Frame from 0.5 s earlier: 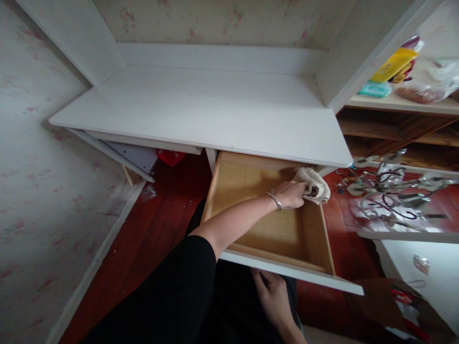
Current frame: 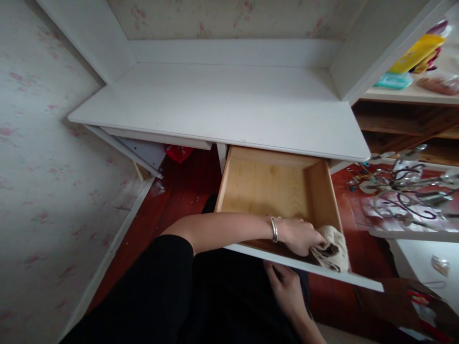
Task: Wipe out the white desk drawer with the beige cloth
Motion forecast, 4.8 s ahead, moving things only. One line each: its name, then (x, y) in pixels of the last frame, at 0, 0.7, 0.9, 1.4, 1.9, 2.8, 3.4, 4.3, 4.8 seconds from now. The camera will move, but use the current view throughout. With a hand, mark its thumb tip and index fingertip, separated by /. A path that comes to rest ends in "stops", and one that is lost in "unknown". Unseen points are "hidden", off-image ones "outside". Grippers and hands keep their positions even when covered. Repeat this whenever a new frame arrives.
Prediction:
beige cloth: (331, 249) (229, 205) (228, 192) (244, 174) (246, 190) (295, 214) (334, 233) (236, 218) (237, 174)
left hand: (304, 248)/(316, 252) (230, 218)/(228, 220) (227, 204)/(227, 206) (240, 176)/(244, 176) (242, 182)/(243, 179) unknown

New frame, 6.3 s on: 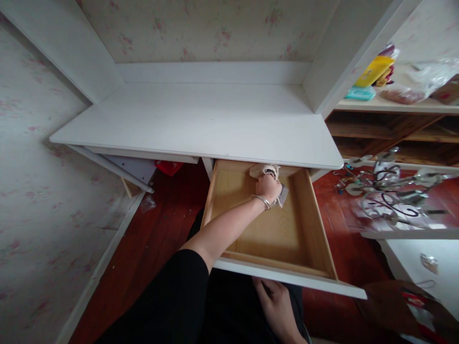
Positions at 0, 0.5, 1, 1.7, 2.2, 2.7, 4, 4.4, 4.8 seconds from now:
beige cloth: (268, 178) (309, 186) (310, 258) (213, 227) (222, 183) (209, 201) (211, 201) (207, 233) (216, 179)
left hand: (277, 183)/(277, 184) (299, 202)/(305, 196) (284, 260)/(304, 261) (208, 229)/(208, 236) (226, 183)/(225, 187) (208, 214)/(219, 205) (208, 216)/(221, 205) (195, 249)/(214, 236) (215, 189)/(225, 179)

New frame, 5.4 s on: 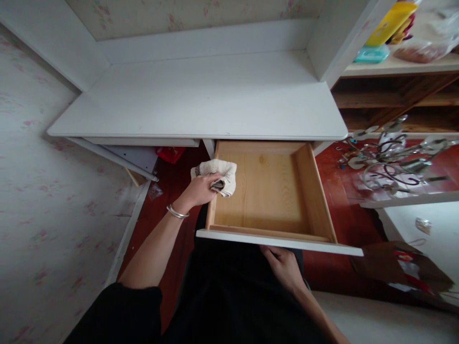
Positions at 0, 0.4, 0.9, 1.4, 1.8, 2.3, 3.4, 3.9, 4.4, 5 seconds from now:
beige cloth: (217, 176) (214, 215) (274, 227) (321, 235) (225, 175) (220, 152) (217, 222) (331, 236) (332, 208) (312, 161)
left hand: (214, 188)/(225, 178) (201, 229)/(214, 230) (276, 238)/(276, 234) (312, 242)/(314, 236) (226, 186)/(245, 175) (219, 158)/(229, 151) (222, 228)/(226, 226) (323, 245)/(330, 236) (333, 222)/(353, 225) (315, 165)/(326, 165)
right hand: (262, 247)/(260, 257) (262, 247)/(261, 259) (262, 246)/(261, 259) (261, 246)/(257, 250) (261, 246)/(257, 252) (261, 246)/(259, 256) (262, 246)/(259, 256) (262, 244)/(258, 246) (262, 244)/(259, 255) (263, 244)/(261, 257)

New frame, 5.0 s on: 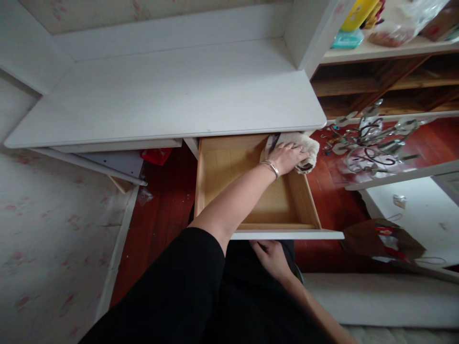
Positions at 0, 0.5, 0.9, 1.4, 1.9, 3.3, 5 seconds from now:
beige cloth: (295, 152) (315, 207) (297, 150) (319, 209) (263, 222) (201, 164) (224, 215)
wooden desk drawer with white front: (254, 188) (256, 185) (256, 187) (256, 188) (256, 188) (257, 190) (253, 176)
left hand: (298, 155)/(308, 155) (323, 218)/(336, 220) (307, 157)/(314, 155) (311, 220)/(329, 213) (249, 233)/(270, 226) (194, 177)/(206, 172) (236, 227)/(244, 215)
right hand: (253, 239)/(252, 252) (252, 240)/(249, 246) (252, 240)/(251, 251) (252, 240)/(250, 247) (252, 241)/(251, 240) (250, 239)/(251, 251) (245, 220)/(246, 228)

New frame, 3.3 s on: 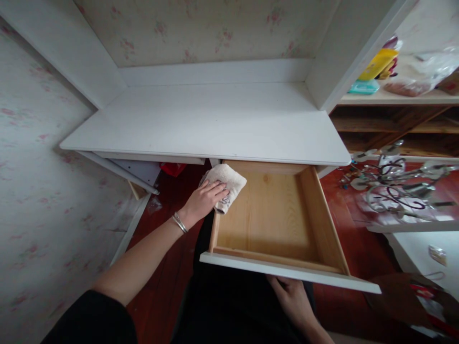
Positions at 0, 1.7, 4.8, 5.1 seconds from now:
beige cloth: (224, 185) (246, 243) (257, 185) (231, 176)
wooden desk drawer with white front: (276, 219) (273, 204) (269, 165) (269, 165)
left hand: (216, 196)/(228, 193) (259, 258)/(268, 246) (253, 179)/(252, 179) (229, 168)/(227, 166)
right hand: (268, 275)/(267, 289) (264, 251)/(263, 260) unknown

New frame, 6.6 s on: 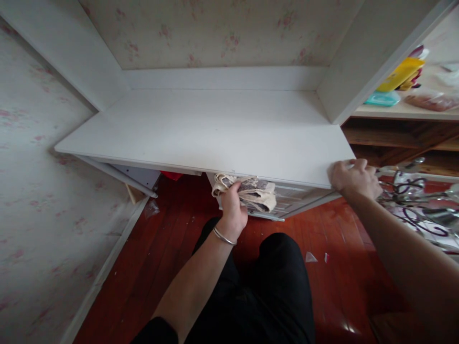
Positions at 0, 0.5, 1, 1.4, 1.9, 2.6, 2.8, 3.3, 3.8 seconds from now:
beige cloth: (245, 194) (316, 207) (251, 201) (237, 193) (326, 207) (242, 198) (240, 194) (176, 171) (236, 146)
left hand: (243, 181)/(240, 177) (307, 195)/(303, 192) (248, 194)/(245, 193) (233, 181)/(230, 178) (316, 194)/(312, 194) (238, 189)/(236, 188) (238, 183)/(235, 180) (198, 175)/(179, 164) (260, 171)/(257, 147)

